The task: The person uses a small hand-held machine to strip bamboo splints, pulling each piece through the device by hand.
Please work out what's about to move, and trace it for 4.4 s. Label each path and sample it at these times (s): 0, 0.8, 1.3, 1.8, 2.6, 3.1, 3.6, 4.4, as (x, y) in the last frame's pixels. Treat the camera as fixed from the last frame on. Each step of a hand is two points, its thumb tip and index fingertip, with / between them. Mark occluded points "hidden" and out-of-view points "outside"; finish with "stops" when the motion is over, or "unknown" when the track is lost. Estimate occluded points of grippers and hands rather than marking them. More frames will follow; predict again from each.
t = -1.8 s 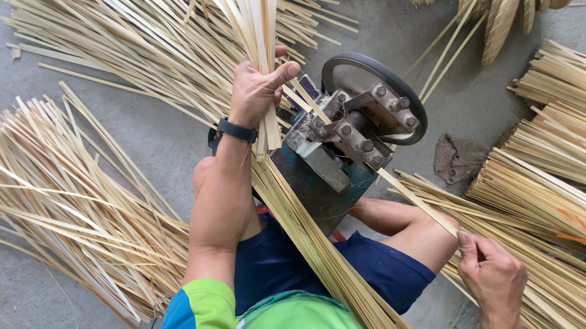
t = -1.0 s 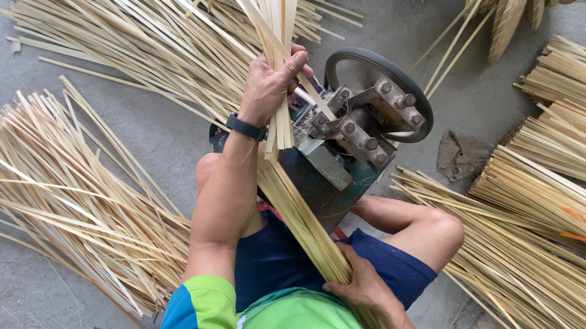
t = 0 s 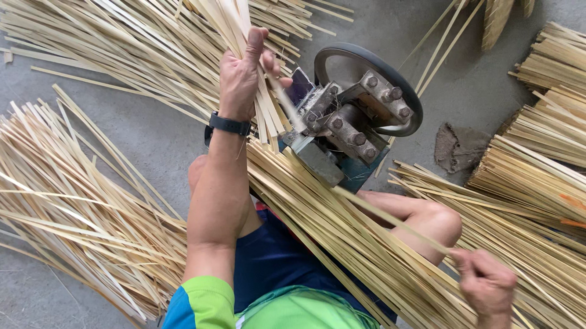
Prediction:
bunch of pale shaved bamboo strips: (245, 50) (270, 53) (272, 50) (251, 44) (264, 46) (256, 44) (232, 39) (258, 48)
thin bamboo splint: (421, 238) (393, 177) (286, 77) hidden hidden hidden hidden hidden
thin bamboo splint: hidden hidden hidden (434, 198) (371, 158) (285, 78) hidden hidden
thin bamboo splint: hidden hidden hidden hidden hidden (396, 234) (440, 208) (381, 166)
left hand: (254, 35)/(271, 36) (294, 60)/(293, 55) (290, 54)/(293, 48) (262, 35)/(272, 52) (285, 49)/(282, 39) (272, 41)/(277, 37) (238, 30)/(254, 31) (280, 44)/(279, 38)
right hand: (451, 251)/(449, 250) (443, 216)/(449, 222) (367, 233)/(371, 228) (464, 220)/(469, 236) (427, 200)/(437, 197) (392, 238)/(395, 229) (480, 233)/(479, 237) (429, 210)/(437, 206)

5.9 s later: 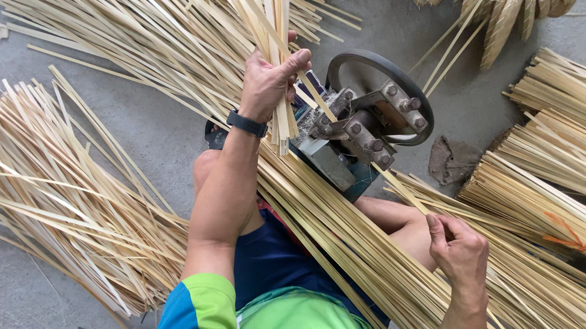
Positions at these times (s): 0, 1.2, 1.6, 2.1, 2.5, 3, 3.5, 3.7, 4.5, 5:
bunch of pale shaved bamboo strips: (275, 48) (256, 41) (267, 48) (274, 46) (262, 47) (257, 45) (271, 50) (270, 51) (252, 46) (263, 46)
thin bamboo splint: hidden (433, 219) (385, 176) (297, 72) (293, 74) hidden hidden hidden hidden hidden
thin bamboo splint: hidden hidden hidden hidden hidden (449, 233) (406, 195) (391, 181) (288, 82) hidden
thin bamboo splint: hidden hidden hidden hidden hidden hidden hidden hidden (429, 249) (404, 192)
left hand: (303, 53)/(293, 36) (270, 29)/(272, 31) (295, 47)/(284, 31) (297, 44)/(295, 32) (275, 29)/(283, 26) (282, 37)/(279, 33) (302, 58)/(294, 46) (300, 57)/(293, 44) (267, 31)/(273, 34) (292, 48)/(283, 37)
right hand: (428, 215)/(434, 214) (474, 252)/(476, 274) (447, 233)/(455, 235) (386, 238)/(388, 231) (404, 247)/(405, 243) (504, 281)/(506, 296) (480, 254)/(481, 270) (469, 247)/(474, 253) (470, 272)/(467, 267) (459, 243)/(463, 245)

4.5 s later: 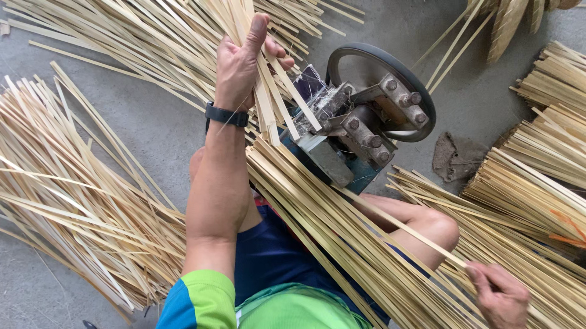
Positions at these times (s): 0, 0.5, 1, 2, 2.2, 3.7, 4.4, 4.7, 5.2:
bunch of pale shaved bamboo strips: (247, 41) (259, 41) (268, 45) (251, 42) (258, 40) (253, 44) (264, 46) (267, 46) (241, 41)
thin bamboo splint: (430, 244) (404, 188) (382, 171) hidden hidden hidden hidden hidden hidden
thin bamboo splint: hidden hidden hidden (450, 230) (441, 223) (294, 87) hidden hidden hidden
thin bamboo splint: hidden hidden hidden hidden hidden (445, 218) (385, 170) (293, 68) (281, 77)
left hand: (261, 26)/(269, 29) (287, 42)/(279, 32) (300, 50)/(294, 47) (275, 34)/(271, 17) (287, 44)/(280, 28) (268, 29)/(276, 41) (295, 50)/(286, 31) (295, 49)/(289, 29) (256, 20)/(266, 20)
right hand: (471, 267)/(469, 262) (460, 238)/(464, 240) (441, 230)/(446, 231) (502, 275)/(500, 283) (491, 265)/(493, 283) (473, 250)/(477, 248) (437, 216)/(447, 219) (393, 234)/(400, 225) (487, 272)/(485, 277)

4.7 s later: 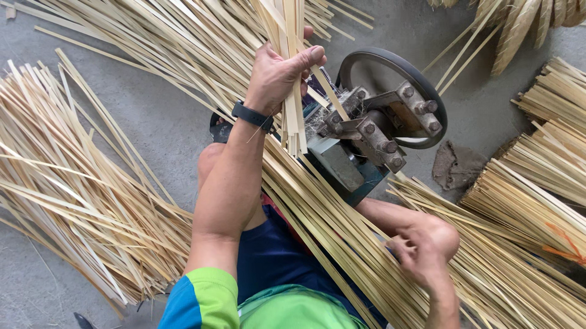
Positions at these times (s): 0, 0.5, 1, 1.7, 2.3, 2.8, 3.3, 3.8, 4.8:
bunch of pale shaved bamboo strips: (289, 48) (264, 41) (279, 35) (303, 29) (272, 6) outside outside (90, 241) hidden
bundle of yellow-green bamboo splints: (353, 245) (353, 245) (353, 245) (353, 245) (344, 261) (346, 261) (325, 252) (317, 251) (368, 276)
thin bamboo splint: (313, 71) (300, 79) hidden hidden hidden hidden hidden hidden hidden
thin bamboo splint: hidden (429, 252) (438, 234) (335, 109) hidden hidden hidden hidden hidden
left hand: (319, 53)/(311, 33) (283, 22)/(290, 22) (310, 51)/(303, 41) (333, 75)/(326, 59) (299, 33)/(304, 38) outside outside (137, 270)/(118, 285) (204, 161)/(162, 140)
right hand: (396, 242)/(403, 234) (485, 285)/(483, 290) (480, 262)/(491, 261) (409, 234)/(436, 222) (346, 274)/(378, 233) (356, 277)/(387, 233) (370, 257)/(394, 220) (374, 246)/(383, 224) (378, 274)/(388, 260)

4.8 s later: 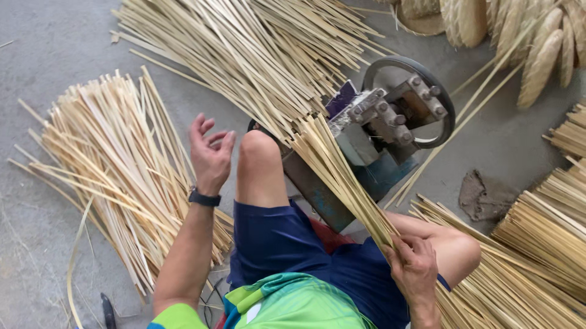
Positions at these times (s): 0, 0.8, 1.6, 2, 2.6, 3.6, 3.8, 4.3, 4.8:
small bunch of pale bamboo strips: hidden hidden hidden hidden hidden (289, 52) (296, 60) (303, 47) (288, 46)
thin bamboo splint: hidden (447, 214) (346, 94) (305, 49) (291, 40) hidden hidden hidden hidden
thin bamboo splint: hidden hidden hidden hidden (402, 231) (409, 181) (394, 159) (317, 64) hidden
left hand: (233, 135)/(202, 117) (318, 56)/(314, 50) (329, 55)/(335, 51) (312, 46)/(316, 39) (300, 49)/(307, 40) (315, 50)/(301, 50) (317, 53)/(307, 57) (312, 50)/(322, 52) (295, 41)/(304, 51)
right hand: (384, 248)/(394, 234) (495, 258)/(501, 264) (450, 233)/(457, 231) (427, 248)/(433, 240) (427, 253)/(429, 249) (472, 236)/(478, 240) (460, 236)/(468, 239) (411, 245)/(412, 241) (510, 273)/(512, 283)

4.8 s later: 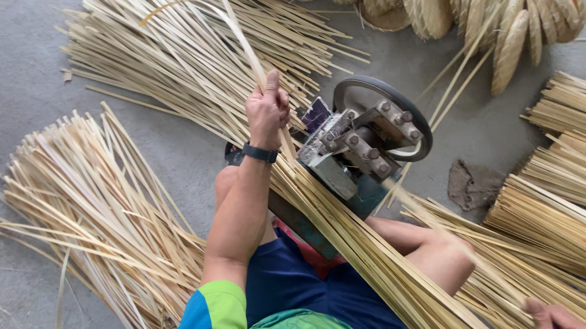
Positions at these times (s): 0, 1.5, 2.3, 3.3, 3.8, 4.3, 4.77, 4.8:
small bunch of pale bamboo strips: (260, 78) (247, 81) (273, 76) (257, 76) (278, 78) (281, 77) (254, 74) (254, 73)
thin bamboo splint: (462, 249) (279, 100) hidden hidden hidden hidden hidden hidden
thin bamboo splint: hidden (451, 245) (381, 180) hidden hidden hidden hidden hidden
thin bamboo splint: hidden hidden hidden (439, 224) (382, 177) (302, 92) hidden hidden
left hand: (267, 73)/(278, 79) (249, 70)/(265, 71) (291, 75)/(299, 84) (260, 65)/(279, 72) (293, 71)/(300, 81) (293, 71)/(304, 79) (252, 61)/(272, 68) (252, 62)/(272, 70)
right hand: (512, 283)/(515, 292) (508, 292)/(510, 296) (458, 250)/(470, 253) (499, 271)/(503, 290) (468, 248)/(477, 252) (385, 253)/(389, 249) (460, 272)/(460, 259) (467, 271)/(468, 259)

